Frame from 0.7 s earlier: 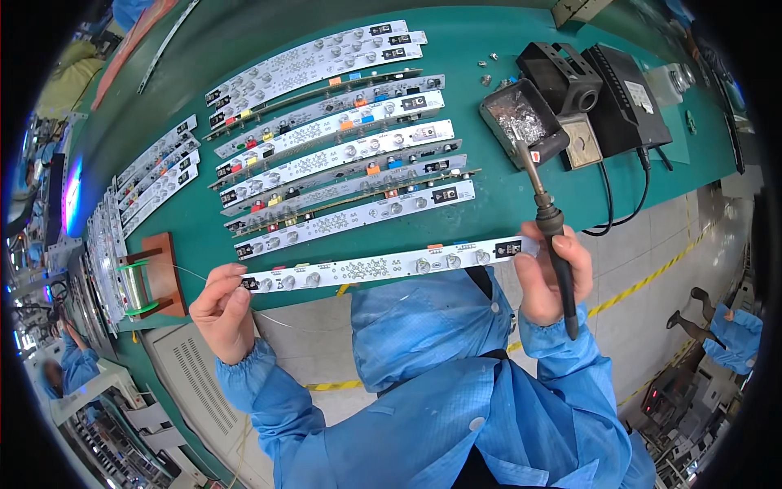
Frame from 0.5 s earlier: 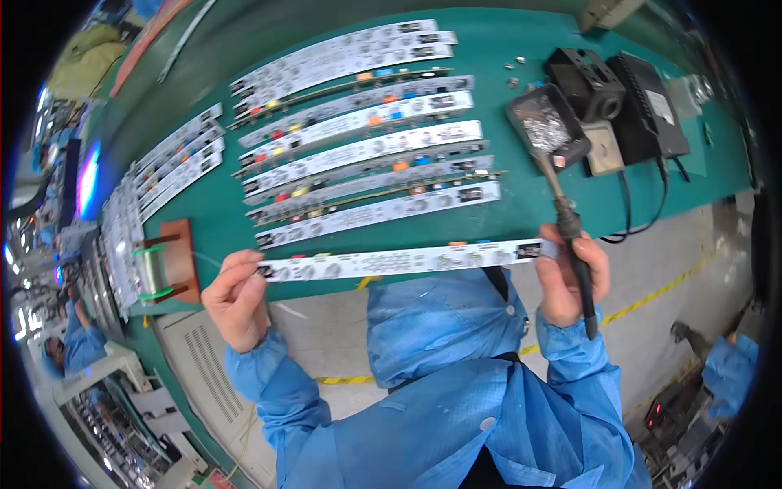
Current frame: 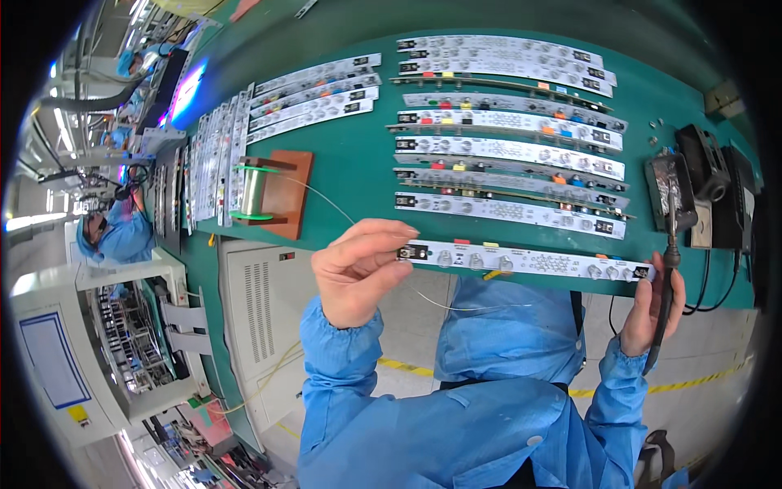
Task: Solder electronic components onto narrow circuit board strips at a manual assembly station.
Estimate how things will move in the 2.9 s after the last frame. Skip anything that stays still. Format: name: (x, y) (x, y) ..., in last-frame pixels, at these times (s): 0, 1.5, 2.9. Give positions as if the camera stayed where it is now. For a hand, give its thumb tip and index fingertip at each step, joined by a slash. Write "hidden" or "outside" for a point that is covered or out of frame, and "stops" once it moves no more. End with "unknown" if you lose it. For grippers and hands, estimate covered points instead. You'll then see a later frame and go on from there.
white circuit board strip: (533, 262) (538, 56) outside
white circuit board strip: (516, 213) (516, 213) (514, 239)
black-handled soldering iron: (671, 260) (670, 263) (706, 309)
left hand: (404, 268)/(400, 234) (338, 49)/(356, 62) (642, 287)/(651, 271)
right hand: (645, 287)/(672, 268) (649, 297)/(674, 267) (671, 309)/(707, 312)

